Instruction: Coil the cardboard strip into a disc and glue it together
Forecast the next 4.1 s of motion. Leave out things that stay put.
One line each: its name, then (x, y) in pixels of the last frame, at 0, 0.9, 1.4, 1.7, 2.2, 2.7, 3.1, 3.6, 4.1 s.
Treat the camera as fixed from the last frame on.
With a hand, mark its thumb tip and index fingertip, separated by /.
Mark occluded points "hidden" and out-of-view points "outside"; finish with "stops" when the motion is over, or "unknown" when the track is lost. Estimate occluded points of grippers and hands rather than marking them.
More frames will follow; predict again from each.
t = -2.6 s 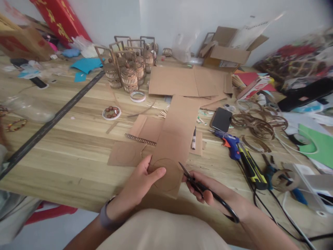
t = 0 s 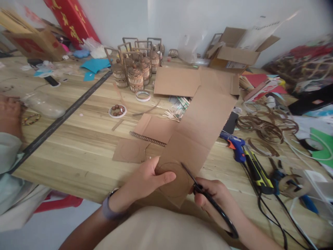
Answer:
long brown cardboard strip: (196, 141) (132, 122) (141, 151) (141, 153) (142, 155) (139, 161) (142, 161) (144, 164) hidden
black scissors: (205, 194) (201, 194) (198, 194) (194, 193) (195, 193) (196, 198) (194, 197) (192, 196) (190, 194)
left hand: (177, 173)/(174, 168) (140, 125)/(140, 141) (157, 157)/(163, 173) (157, 161)/(163, 174) (158, 163)/(165, 179) (164, 165)/(161, 189) (165, 166)/(163, 189) (165, 167)/(166, 191) unknown

